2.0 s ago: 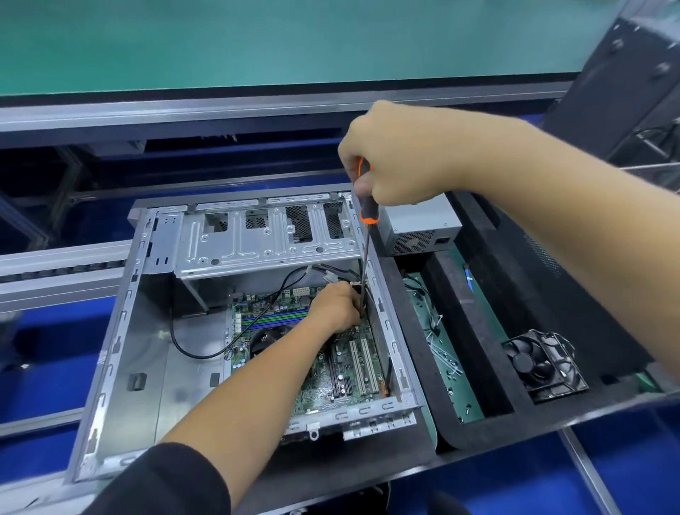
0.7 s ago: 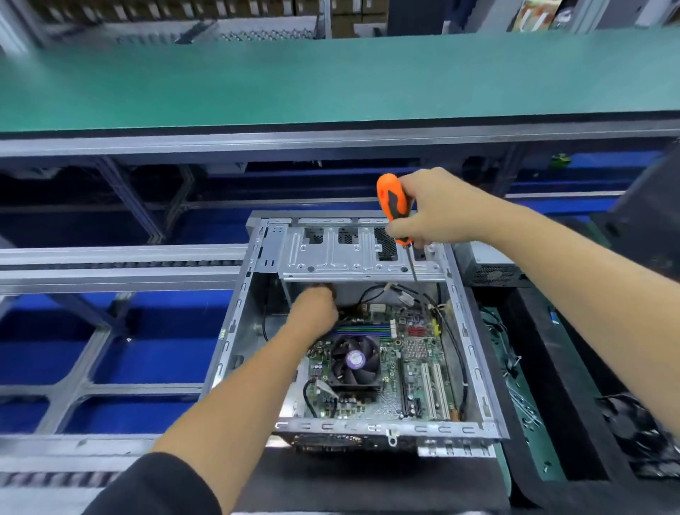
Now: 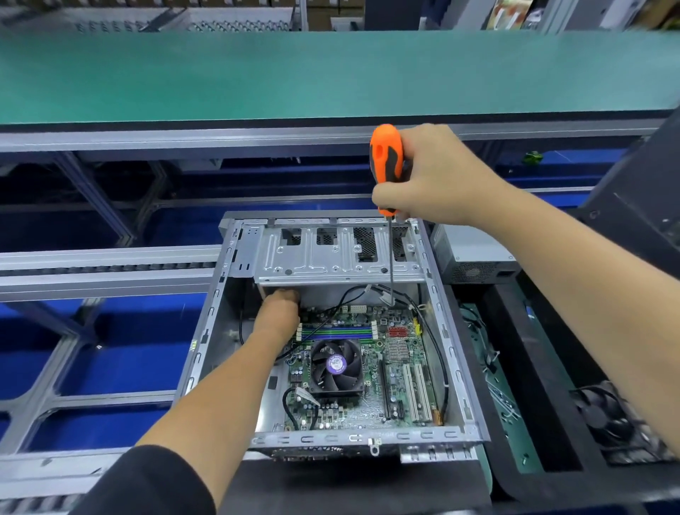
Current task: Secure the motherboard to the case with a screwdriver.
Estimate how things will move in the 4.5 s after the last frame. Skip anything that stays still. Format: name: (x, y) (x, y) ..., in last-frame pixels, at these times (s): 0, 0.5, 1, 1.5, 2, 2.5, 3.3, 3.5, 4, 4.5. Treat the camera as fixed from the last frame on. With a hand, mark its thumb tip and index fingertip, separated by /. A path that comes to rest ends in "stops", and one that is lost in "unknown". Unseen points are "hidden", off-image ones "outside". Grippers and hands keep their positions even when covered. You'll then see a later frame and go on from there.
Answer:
orange and black long screwdriver: (389, 212) (334, 134) (313, 120) (285, 191) (280, 206) (282, 216) (278, 209) (281, 208) (280, 218) (277, 220)
right hand: (384, 186)/(394, 183) (336, 80)/(353, 91) (306, 70)/(322, 81) (281, 167)/(294, 163) (275, 188)/(285, 181) (278, 198)/(286, 189) (271, 190)/(281, 179) (277, 190)/(286, 180) (273, 202)/(280, 190) (272, 204)/(280, 193)

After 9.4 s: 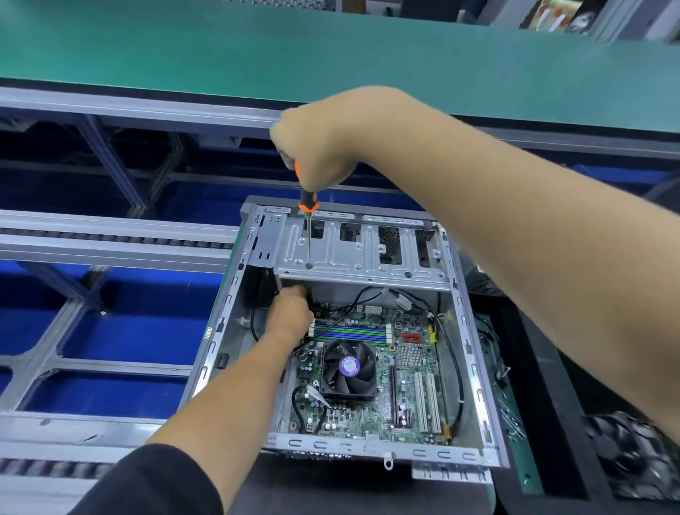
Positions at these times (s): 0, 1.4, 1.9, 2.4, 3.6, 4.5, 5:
right hand: (313, 171)/(311, 175) (301, 171)/(304, 169) (297, 171)/(313, 168) (303, 153)/(318, 159) (296, 154)/(310, 157) (307, 169)/(301, 177) (296, 172)/(310, 155)

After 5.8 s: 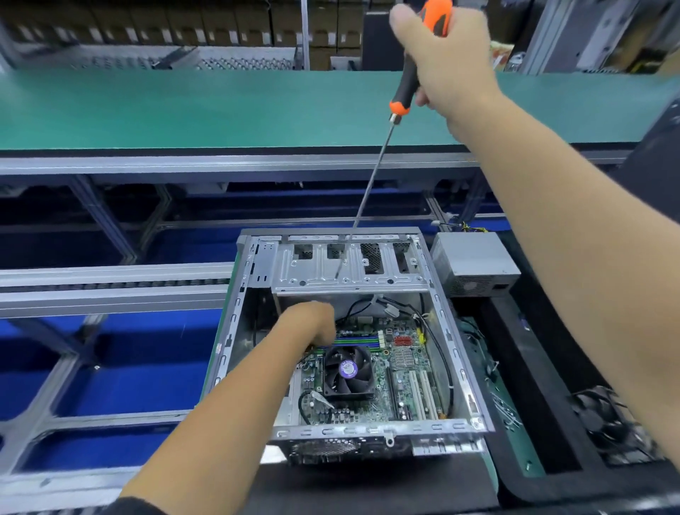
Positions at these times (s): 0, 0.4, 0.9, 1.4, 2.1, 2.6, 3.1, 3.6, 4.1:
orange and black long screwdriver: (394, 121) (547, 165) (551, 294) (550, 309) (574, 279) hidden hidden hidden hidden
left hand: (318, 331)/(312, 335) (463, 278)/(460, 290) (512, 390)/(521, 394) (543, 457)/(531, 434) (543, 397)/(539, 394) unknown
right hand: (399, 10)/(421, 53) (551, 74)/(582, 106) (530, 260)/(562, 261) (527, 275)/(559, 278) (552, 244)/(581, 249) unknown

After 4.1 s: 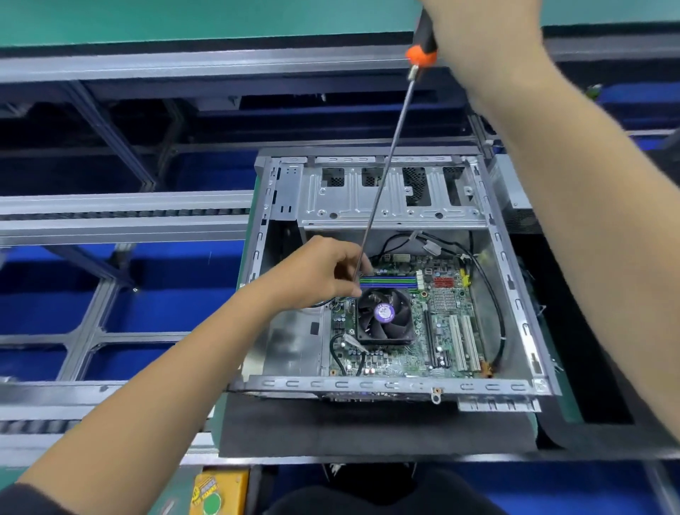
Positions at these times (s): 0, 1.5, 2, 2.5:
orange and black long screwdriver: hidden (332, 239) (331, 251) (328, 261)

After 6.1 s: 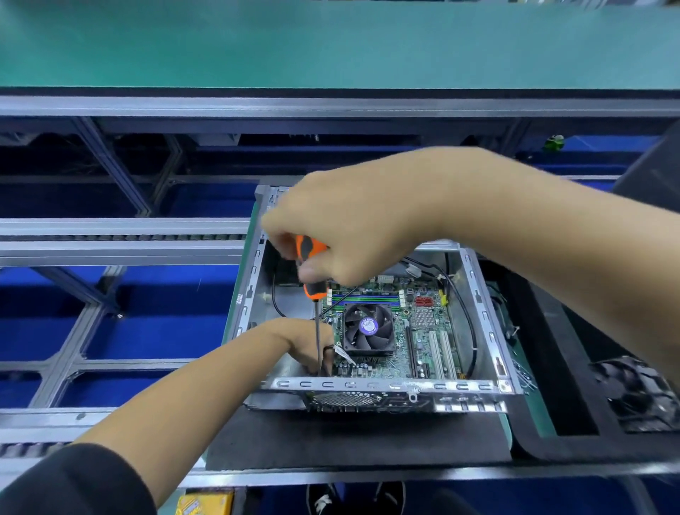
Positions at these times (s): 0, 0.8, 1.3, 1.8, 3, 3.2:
orange and black long screwdriver: hidden hidden (407, 167) (545, 266) (339, 170) (334, 167)
open metal computer case with motherboard: (370, 301) (370, 301) (365, 302) (362, 302) (302, 302) (309, 299)

